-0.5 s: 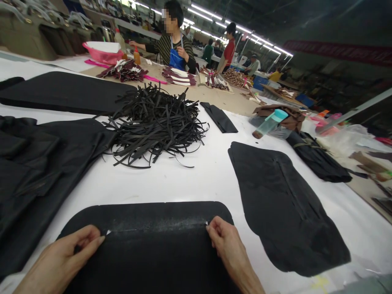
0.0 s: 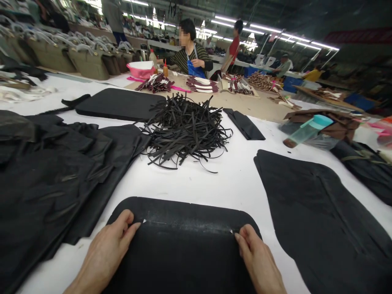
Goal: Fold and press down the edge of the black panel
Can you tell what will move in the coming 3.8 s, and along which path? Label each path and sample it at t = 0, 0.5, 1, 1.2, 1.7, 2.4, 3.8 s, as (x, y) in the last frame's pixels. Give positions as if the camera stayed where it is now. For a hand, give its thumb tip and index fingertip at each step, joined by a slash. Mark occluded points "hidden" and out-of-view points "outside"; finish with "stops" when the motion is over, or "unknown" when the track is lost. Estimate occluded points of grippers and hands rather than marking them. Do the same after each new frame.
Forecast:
thin black strip: hidden hidden (67, 279) (67, 279) (115, 276) (185, 243) (191, 220)
left hand: (135, 223)/(130, 230) (166, 259)/(187, 243) (126, 260)/(157, 241) (119, 256)/(148, 237) (159, 262)/(172, 234) (158, 247)/(152, 262) (143, 212)/(140, 220)
right hand: (238, 234)/(243, 245) (190, 247)/(184, 232) (228, 257)/(215, 238) (240, 258)/(225, 239) (183, 277)/(181, 277) (215, 236)/(220, 252) (230, 219)/(238, 234)

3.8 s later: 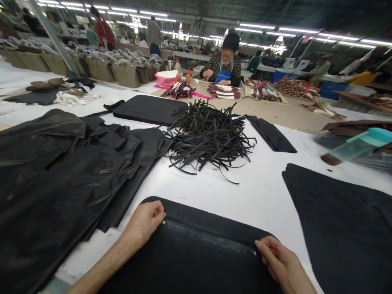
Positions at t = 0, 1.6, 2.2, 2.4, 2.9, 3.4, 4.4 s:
left hand: (164, 213)/(161, 220) (153, 230)/(173, 219) (175, 239)/(194, 230) (179, 239)/(199, 229) (183, 240)/(203, 231) (164, 241)/(185, 224) (192, 276)/(209, 273)
right hand: (254, 239)/(263, 258) (263, 247)/(264, 254) (214, 249)/(206, 231) (213, 248)/(205, 230) (225, 254)/(216, 235) (259, 270)/(237, 246) (213, 223)/(212, 217)

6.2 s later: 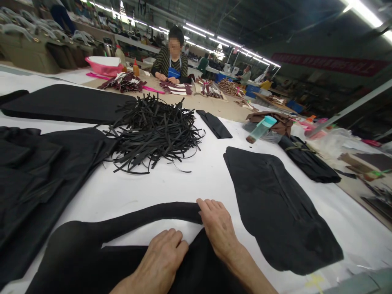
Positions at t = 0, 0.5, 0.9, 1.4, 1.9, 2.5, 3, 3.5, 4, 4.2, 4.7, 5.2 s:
black panel with slit: (144, 257) (149, 258) (150, 258) (151, 258) (148, 259) (153, 258) (154, 258) (149, 261) (154, 257) (154, 255) (152, 257) (150, 260)
left hand: (175, 249)/(182, 256) (173, 240)/(176, 249) (113, 246)/(119, 254) (113, 243)/(122, 248) (116, 239)/(129, 229) (142, 245)/(149, 248) (145, 255)/(156, 248) (128, 258)/(147, 247) (109, 263)/(129, 255) unknown
right hand: (205, 210)/(197, 202) (199, 233)/(193, 239) (199, 230)/(195, 240) (180, 237)/(175, 245) (166, 237)/(160, 244) (162, 242)/(158, 244) (163, 248)/(156, 247) (184, 246)/(176, 240) (205, 244)/(197, 236) (214, 244)/(203, 234) (216, 243)/(204, 230) (186, 246)/(175, 236)

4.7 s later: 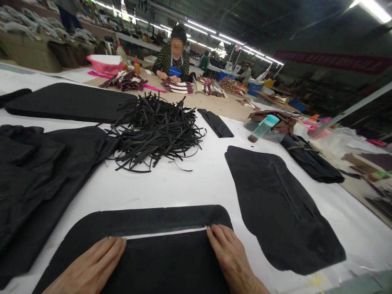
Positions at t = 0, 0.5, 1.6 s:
left hand: (106, 263)/(126, 251) (99, 269)/(132, 247) (89, 272)/(120, 246)
right hand: (216, 241)/(204, 228) (187, 243)/(176, 234) (136, 251)/(122, 248)

